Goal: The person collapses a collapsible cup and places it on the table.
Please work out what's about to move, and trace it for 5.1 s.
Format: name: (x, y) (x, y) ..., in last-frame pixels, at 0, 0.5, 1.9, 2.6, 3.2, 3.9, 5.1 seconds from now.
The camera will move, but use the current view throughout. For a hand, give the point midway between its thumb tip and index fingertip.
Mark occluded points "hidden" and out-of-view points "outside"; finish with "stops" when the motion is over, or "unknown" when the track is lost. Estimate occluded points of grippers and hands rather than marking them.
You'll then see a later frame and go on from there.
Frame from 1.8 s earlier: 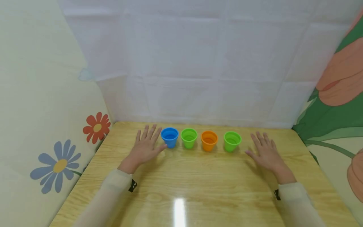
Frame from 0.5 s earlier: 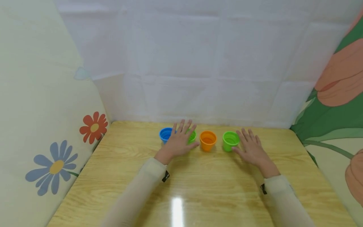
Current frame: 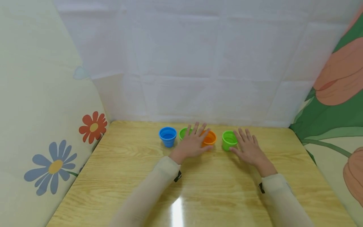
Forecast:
green collapsible cup: (229, 140) (229, 140) (233, 143) (225, 143) (215, 143) (208, 142) (203, 140)
left hand: (199, 136) (208, 138) (218, 135) (211, 135) (200, 135) (192, 134) (187, 131)

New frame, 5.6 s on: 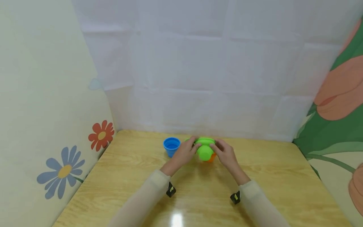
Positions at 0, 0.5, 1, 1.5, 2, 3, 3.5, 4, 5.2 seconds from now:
left hand: (189, 140) (189, 142) (188, 143) (188, 144) (188, 146) stops

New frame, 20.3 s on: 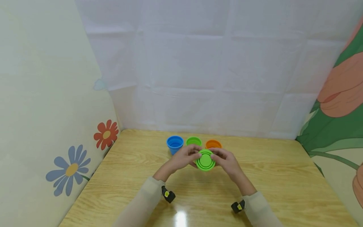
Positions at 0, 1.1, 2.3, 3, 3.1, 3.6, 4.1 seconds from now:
green collapsible cup: (206, 160) (204, 165) (215, 168) (216, 171) (217, 172) (222, 172) (227, 170)
left hand: (191, 151) (190, 160) (198, 171) (202, 177) (202, 178) (205, 171) (209, 163)
right hand: (198, 152) (202, 160) (206, 160) (207, 163) (207, 163) (213, 163) (218, 162)

